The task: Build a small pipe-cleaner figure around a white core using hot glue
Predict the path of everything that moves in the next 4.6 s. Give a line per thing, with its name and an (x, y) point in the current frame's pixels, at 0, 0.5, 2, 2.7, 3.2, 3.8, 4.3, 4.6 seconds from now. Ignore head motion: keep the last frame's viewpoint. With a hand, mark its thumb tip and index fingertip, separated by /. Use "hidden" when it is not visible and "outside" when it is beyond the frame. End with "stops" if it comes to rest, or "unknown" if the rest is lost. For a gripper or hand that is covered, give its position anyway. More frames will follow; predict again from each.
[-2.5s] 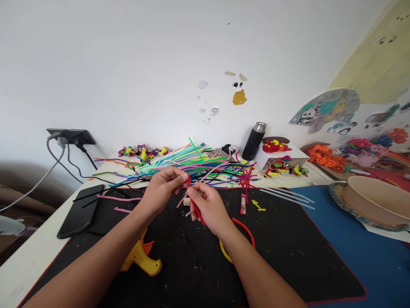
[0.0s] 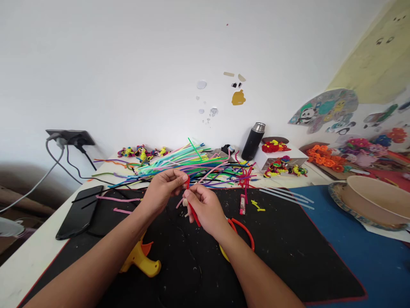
left hand: (189, 176)/(185, 181) (189, 175)/(182, 177) (192, 178)/(182, 179) (192, 179)/(184, 182) (184, 169)/(180, 181) (190, 182)/(184, 189) stops
right hand: (185, 190)/(185, 198) (184, 191)/(185, 199) (194, 182)/(193, 193) (192, 184)/(194, 195) (191, 184)/(192, 195) stops

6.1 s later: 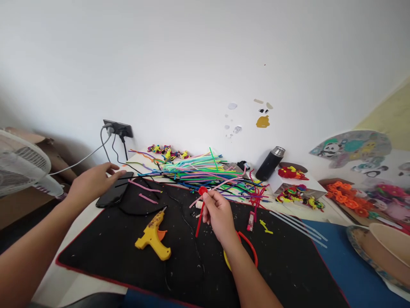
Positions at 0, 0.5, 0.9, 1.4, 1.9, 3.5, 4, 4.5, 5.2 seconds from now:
red pipe cleaner: (202, 202) (197, 204) (196, 204) (191, 208) (188, 207) (182, 208) (180, 210) (177, 212) (185, 208)
black smartphone: (115, 191) (115, 191) (115, 191) (115, 191) (115, 191) (115, 191) (115, 191) (120, 183) (127, 179)
short black pipe cleaner: (124, 178) (128, 179) (144, 180) hidden hidden hidden hidden hidden hidden
black pipe cleaner piece: (124, 183) hidden hidden hidden (151, 181) (155, 175) hidden hidden hidden
left hand: (125, 170)/(117, 172) (132, 175)/(132, 179) (142, 180)/(145, 179) (145, 179)/(147, 181) (145, 183)/(147, 185) (152, 179)/(153, 180) (171, 173)/(170, 176) (132, 185)/(116, 181) (138, 176)/(124, 173)
right hand: (204, 192)/(202, 200) (197, 196)/(197, 206) (196, 198)/(195, 207) (191, 204)/(192, 212) (189, 205)/(190, 214) (183, 214)/(184, 217) (181, 216)/(182, 220) (179, 219)/(180, 222) (185, 209)/(186, 217)

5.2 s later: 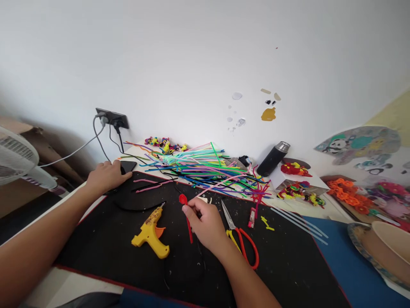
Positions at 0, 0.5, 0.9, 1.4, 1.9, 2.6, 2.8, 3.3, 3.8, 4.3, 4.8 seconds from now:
red pipe cleaner: (184, 205) (194, 199) (192, 201) (190, 202) (209, 191) (206, 191) (206, 191) (204, 192) (203, 194) (207, 193) (201, 194)
left hand: (134, 170)/(119, 167) (128, 169)/(119, 167) (112, 173)/(112, 180) (160, 173)/(162, 164) (211, 181)/(210, 184) (206, 184)/(205, 187) (205, 182)/(207, 183) (205, 183)/(199, 189) (204, 193)/(197, 197) (210, 188)/(201, 193) (204, 186)/(203, 187)
right hand: (185, 207)/(185, 215) (195, 195)/(193, 205) (191, 198)/(191, 206) (190, 198)/(190, 208) (210, 186)/(207, 194) (206, 189)/(206, 199) (205, 189)/(205, 198) (204, 190)/(203, 198) (205, 189)/(204, 199) (207, 188)/(205, 197) (199, 194)/(197, 202)

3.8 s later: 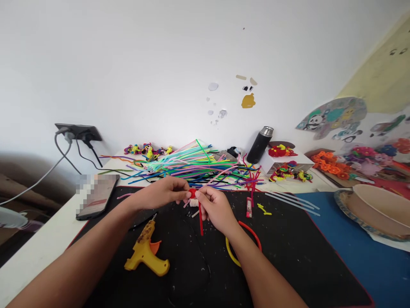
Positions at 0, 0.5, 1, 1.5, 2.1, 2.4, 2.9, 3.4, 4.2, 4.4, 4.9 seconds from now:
red pipe cleaner: (195, 197) (199, 194) (192, 198) (191, 203) (194, 196) (196, 194) (201, 193) (204, 192) (200, 195) (202, 194) (197, 197)
left hand: (195, 196)/(189, 201) (201, 189)/(193, 195) (194, 189)/(194, 190) (191, 195)/(190, 198) (198, 187)/(192, 193) (199, 187)/(194, 191) (204, 190)/(196, 191) (205, 191)/(198, 191) (203, 191)/(197, 192) (204, 192)/(198, 192) (198, 197)/(193, 198)
right hand: (196, 191)/(197, 201) (198, 189)/(198, 198) (191, 197)/(190, 206) (191, 198)/(190, 205) (195, 192)/(193, 199) (197, 190)/(196, 198) (202, 189)/(200, 195) (205, 189)/(204, 196) (201, 194)/(198, 199) (200, 194)/(199, 198) (196, 198)/(196, 204)

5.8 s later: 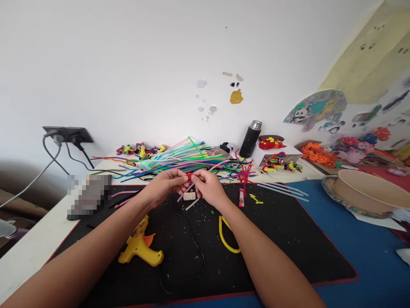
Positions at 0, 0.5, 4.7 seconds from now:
left hand: (191, 179)/(187, 181) (191, 176)/(186, 182) (155, 167)/(165, 162)

